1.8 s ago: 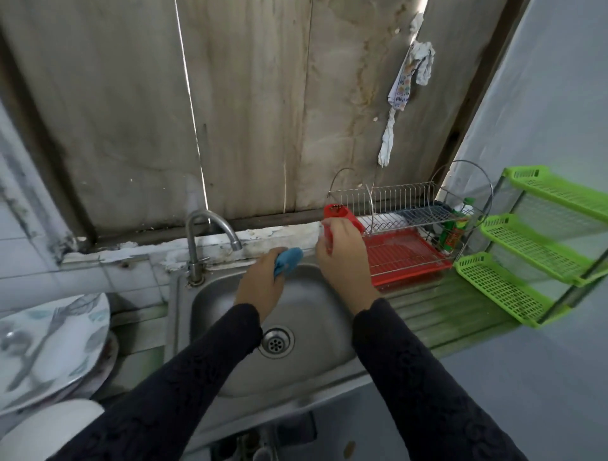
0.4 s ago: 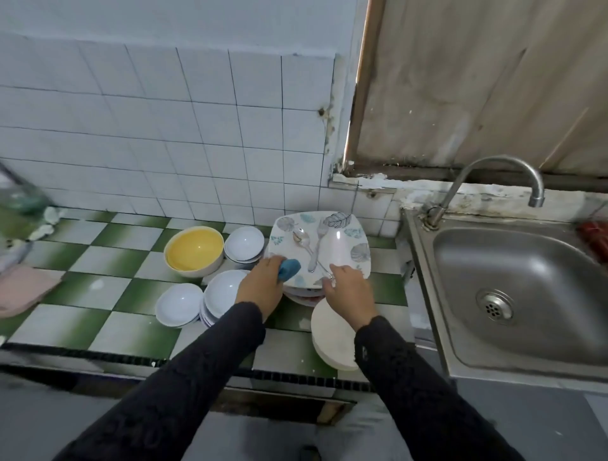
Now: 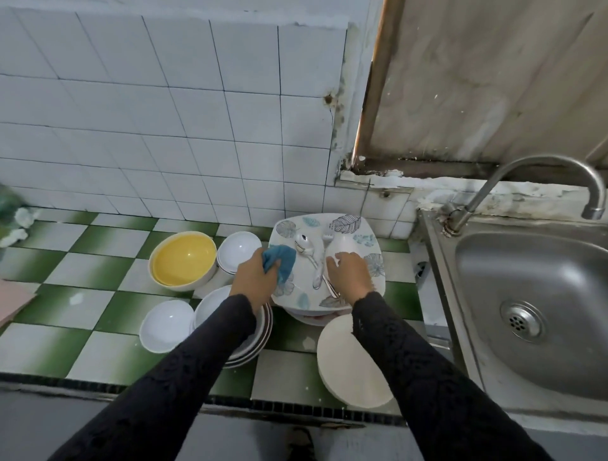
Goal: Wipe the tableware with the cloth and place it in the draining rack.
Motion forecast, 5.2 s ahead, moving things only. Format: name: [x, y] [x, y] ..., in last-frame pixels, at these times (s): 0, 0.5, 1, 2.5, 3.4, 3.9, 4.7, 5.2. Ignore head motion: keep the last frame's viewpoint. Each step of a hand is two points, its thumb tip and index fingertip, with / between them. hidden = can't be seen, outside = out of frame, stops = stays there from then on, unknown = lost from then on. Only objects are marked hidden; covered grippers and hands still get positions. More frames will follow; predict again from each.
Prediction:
blue cloth: [280, 260] [274, 249] [260, 243] [302, 246] [279, 226] [306, 236] [280, 239] [281, 225]
metal fork: [322, 259] [321, 269] [312, 233] [330, 227] [313, 238] [331, 223] [323, 227] [300, 219]
left hand: [277, 257]/[272, 256] [268, 247]/[269, 243] [256, 238]/[253, 243] [304, 249]/[305, 230] [287, 226]/[281, 220] [306, 248]/[307, 216] [276, 225]/[286, 225] [273, 211]/[287, 212]
right hand: [330, 257]/[335, 265] [323, 251]/[329, 248] [308, 232]/[312, 231] [325, 223]/[313, 229] [321, 227]/[315, 234] [326, 222]/[319, 228] [317, 220]/[316, 201] [319, 242]/[302, 204]

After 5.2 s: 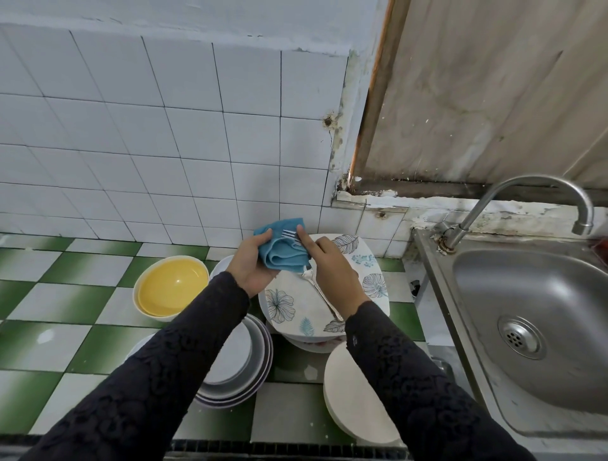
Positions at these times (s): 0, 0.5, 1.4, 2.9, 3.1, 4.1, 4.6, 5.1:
blue cloth: [283, 247] [274, 238] [283, 246] [286, 243] [289, 236] [279, 233] [310, 234] [309, 255]
metal fork: [302, 240] [313, 233] [295, 232] [310, 247] [327, 253] [312, 242] [327, 252] [337, 260]
left hand: [276, 232]/[290, 233] [272, 231]/[279, 223] [273, 234]/[286, 231] [280, 236]/[290, 234] [281, 231]/[289, 226] [271, 222]/[282, 219] [307, 259]/[321, 225] [300, 267]/[307, 239]
right hand: [322, 264]/[304, 224] [315, 233]/[317, 232] [310, 240]/[304, 218] [321, 255]/[317, 257] [332, 257]/[329, 258] [319, 256]/[319, 256] [318, 258]/[313, 251] [336, 243]/[338, 240]

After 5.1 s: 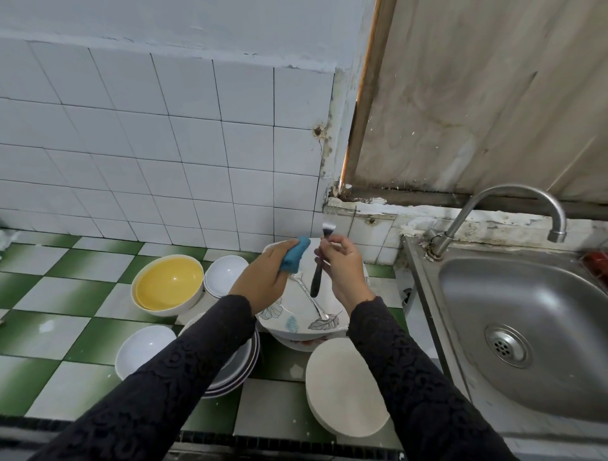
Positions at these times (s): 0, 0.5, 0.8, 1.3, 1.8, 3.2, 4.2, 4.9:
blue cloth: [295, 254] [331, 246] [434, 243] outside outside outside [358, 339] [272, 293]
metal fork: [321, 259] [359, 244] [477, 249] outside outside hidden hidden hidden
left hand: [286, 265]/[294, 239] [320, 246]/[329, 231] [416, 243]/[434, 225] outside outside outside [354, 346]/[348, 329] [265, 291]/[263, 289]
right hand: [321, 243]/[322, 241] [358, 243]/[361, 249] [474, 256]/[472, 261] outside outside outside [409, 339]/[413, 354] [318, 291]/[325, 295]

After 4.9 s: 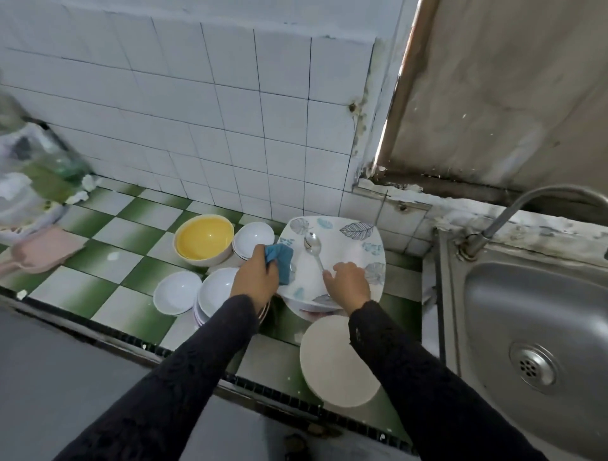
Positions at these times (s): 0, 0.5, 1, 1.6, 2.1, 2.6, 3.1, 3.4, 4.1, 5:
blue cloth: [280, 260] [273, 245] [264, 234] [295, 220] [288, 205] [265, 216] [277, 225] [279, 196] [288, 208] [282, 209]
metal spoon: [317, 255] [314, 254] [317, 247] [304, 241] [299, 229] [298, 231] [296, 219] [298, 230] [301, 228] [290, 196]
left hand: [274, 258]/[273, 255] [273, 239]/[270, 231] [262, 229]/[261, 225] [288, 234]/[301, 214] [279, 221]/[297, 198] [261, 213]/[264, 212] [274, 212]/[284, 215] [274, 198]/[279, 192] [278, 227]/[297, 205] [271, 192]/[289, 200]
right hand: [328, 268]/[337, 273] [322, 262]/[324, 261] [326, 261]/[331, 252] [302, 246]/[297, 235] [299, 235]/[296, 227] [298, 237]/[291, 225] [302, 231]/[298, 230] [306, 239]/[296, 237] [300, 231]/[290, 233] [292, 211]/[292, 204]

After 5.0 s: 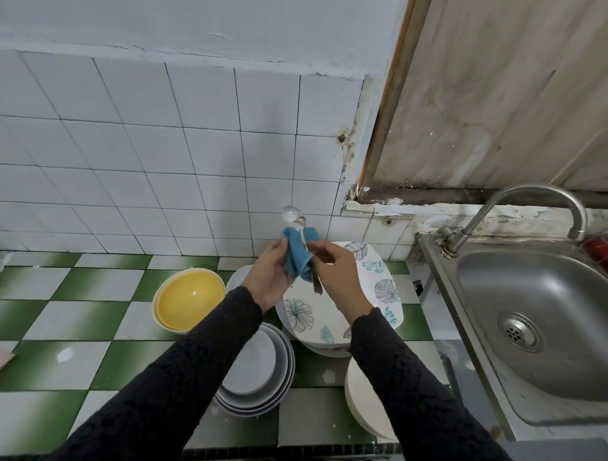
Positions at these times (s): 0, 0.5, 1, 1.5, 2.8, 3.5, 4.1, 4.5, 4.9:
blue cloth: [299, 254] [304, 254] [297, 265] [280, 267] [293, 254] [264, 253] [290, 264] [369, 269] [568, 306]
metal spoon: [302, 238] [297, 241] [302, 234] [312, 227] [305, 263] [310, 254] [320, 269] [396, 279] outside
left hand: [286, 239]/[300, 242] [297, 246]/[306, 244] [294, 259]/[296, 251] [274, 257]/[279, 253] [297, 263]/[298, 242] [258, 255]/[259, 238] [282, 266]/[283, 260] [359, 270]/[366, 255] [552, 309]/[564, 284]
right hand: [311, 254]/[307, 246] [324, 250]/[311, 248] [297, 228]/[298, 233] [327, 203]/[327, 207] [308, 264]/[307, 249] [314, 265]/[318, 255] [323, 256]/[325, 260] [406, 274]/[404, 275] outside

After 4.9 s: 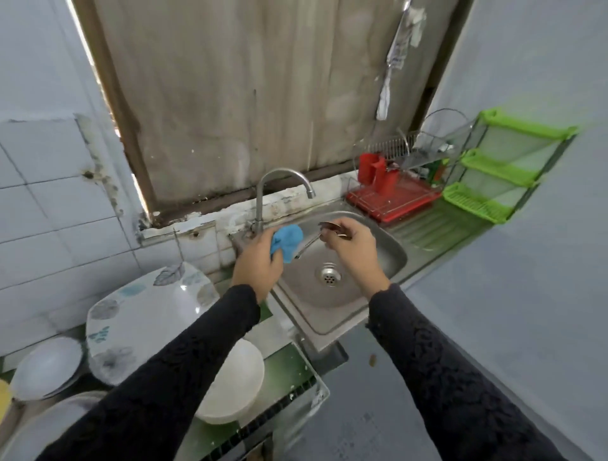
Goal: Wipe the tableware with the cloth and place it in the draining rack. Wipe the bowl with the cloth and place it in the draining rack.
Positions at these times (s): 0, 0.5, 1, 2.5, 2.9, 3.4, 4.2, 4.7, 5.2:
blue cloth: [287, 241] [389, 194] [378, 146] [362, 200] [318, 248] [194, 355] [54, 414] outside outside
metal spoon: [318, 237] [460, 178] [433, 122] hidden hidden hidden hidden hidden hidden
left hand: [277, 248]/[281, 228] [381, 197]/[383, 182] [375, 149]/[373, 141] [359, 199]/[354, 193] [311, 249]/[309, 246] [180, 361]/[175, 351] [38, 406]/[31, 411] outside outside
right hand: [325, 236]/[323, 232] [463, 183]/[461, 174] [438, 124]/[437, 119] [377, 182]/[367, 176] [331, 232]/[320, 228] [239, 320]/[225, 308] [120, 363]/[125, 367] [61, 422]/[75, 399] [78, 403]/[78, 393]

